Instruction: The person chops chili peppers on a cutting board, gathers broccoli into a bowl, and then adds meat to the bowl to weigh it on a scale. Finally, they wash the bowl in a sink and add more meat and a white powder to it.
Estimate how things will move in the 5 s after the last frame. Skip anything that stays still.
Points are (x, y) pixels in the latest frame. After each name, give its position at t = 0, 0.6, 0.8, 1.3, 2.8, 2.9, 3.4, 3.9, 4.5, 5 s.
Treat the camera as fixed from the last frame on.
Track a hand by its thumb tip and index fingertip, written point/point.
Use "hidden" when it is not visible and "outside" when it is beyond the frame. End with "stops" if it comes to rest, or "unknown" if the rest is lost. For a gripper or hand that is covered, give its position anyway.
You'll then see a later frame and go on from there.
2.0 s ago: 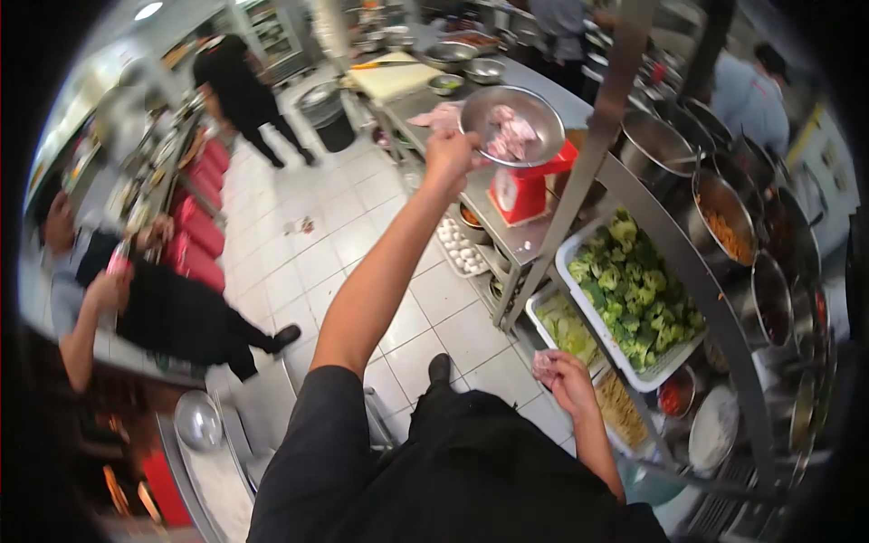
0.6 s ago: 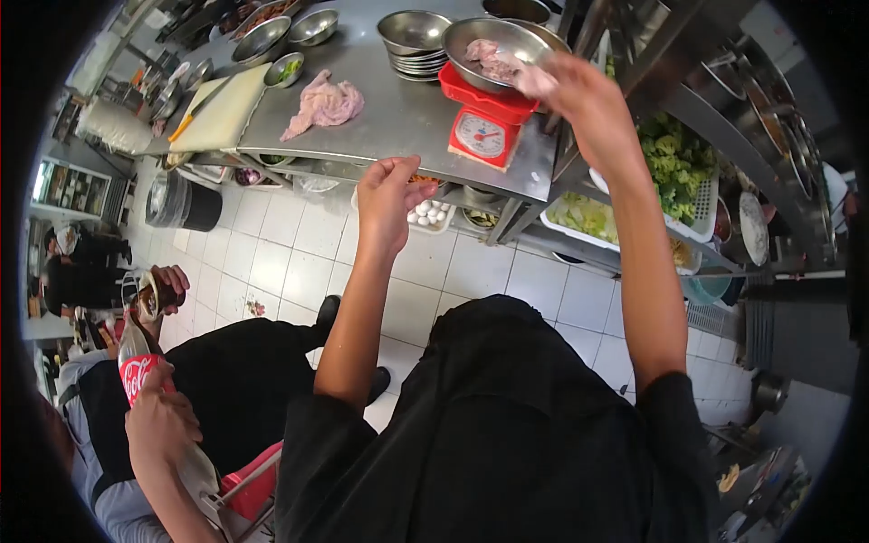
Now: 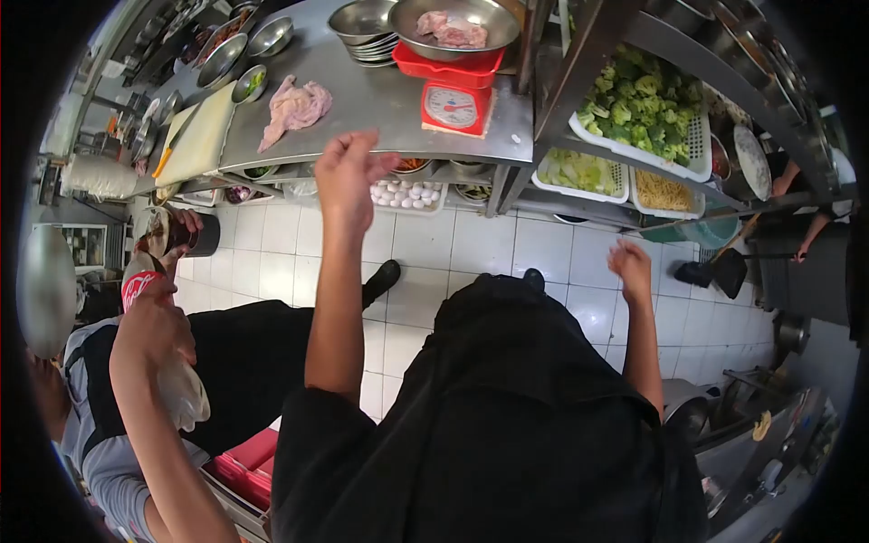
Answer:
steel bowl of raw meat: (454, 26) (456, 25) (445, 24) (629, 222) (799, 381) (799, 381) (797, 398) (795, 408) (796, 406) (797, 395)
metal faucet handle: hidden hidden hidden hidden (755, 490) (752, 494) (754, 491) (754, 491) (739, 507) (748, 496)
left hand: (369, 131)/(370, 134) (414, 23)/(402, 36) (401, 22)/(397, 33) (631, 245)/(625, 213) (808, 379)/(810, 375) (808, 380)/(810, 377) (807, 396)/(808, 393) (805, 401)/(807, 398) (806, 396)/(808, 395) (807, 394)/(809, 392)
right hand: (616, 248)/(616, 239) (627, 316)/(622, 312) (630, 294)/(628, 284) (730, 325)/(729, 319) (756, 483)/(750, 490) (754, 486)/(748, 492) (762, 465)/(759, 464) (766, 471)/(765, 469) (739, 500)/(738, 502) (750, 491)/(748, 493)

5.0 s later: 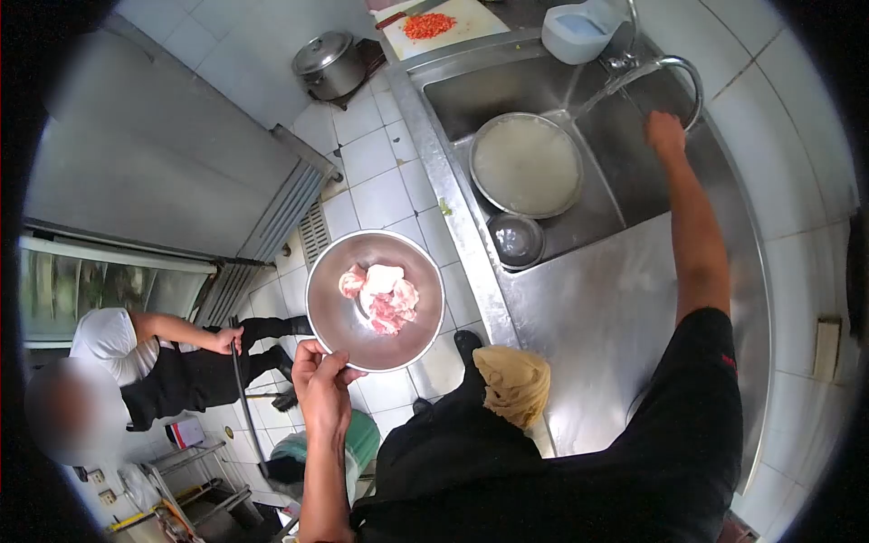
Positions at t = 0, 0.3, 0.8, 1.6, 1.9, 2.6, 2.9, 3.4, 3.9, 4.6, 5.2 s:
steel bowl of raw meat: (375, 300) (369, 302) (315, 410) outside outside outside outside outside outside outside outside
metal faucet handle: (669, 125) (681, 126) (664, 198) hidden hidden hidden hidden hidden hidden hidden hidden
left hand: (341, 351)/(331, 347) (339, 352)/(328, 351) (314, 446)/(306, 447) outside outside outside outside outside outside outside outside
right hand: (656, 123)/(658, 119) (662, 126)/(671, 121) (546, 184)/(544, 179) outside outside outside outside outside outside outside outside

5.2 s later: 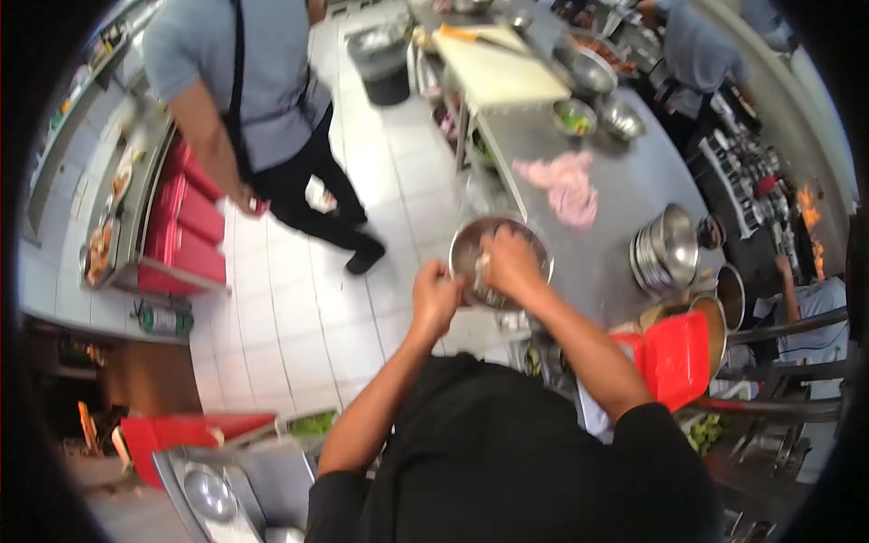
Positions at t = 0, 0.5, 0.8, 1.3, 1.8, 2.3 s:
steel bowl of raw meat: (500, 262) (448, 137) (452, 87) (475, 19) (536, 31) (534, 16)
left hand: (459, 281)/(451, 280) (412, 149)/(404, 145) (424, 92)/(415, 90) (450, 23)/(444, 21) (522, 26)/(526, 29) (524, 10)/(528, 13)
right hand: (493, 261)/(488, 244) (446, 148)/(448, 135) (454, 90)/(454, 82) (484, 5)/outside (502, 32)/(514, 35) (495, 93)/(510, 102)

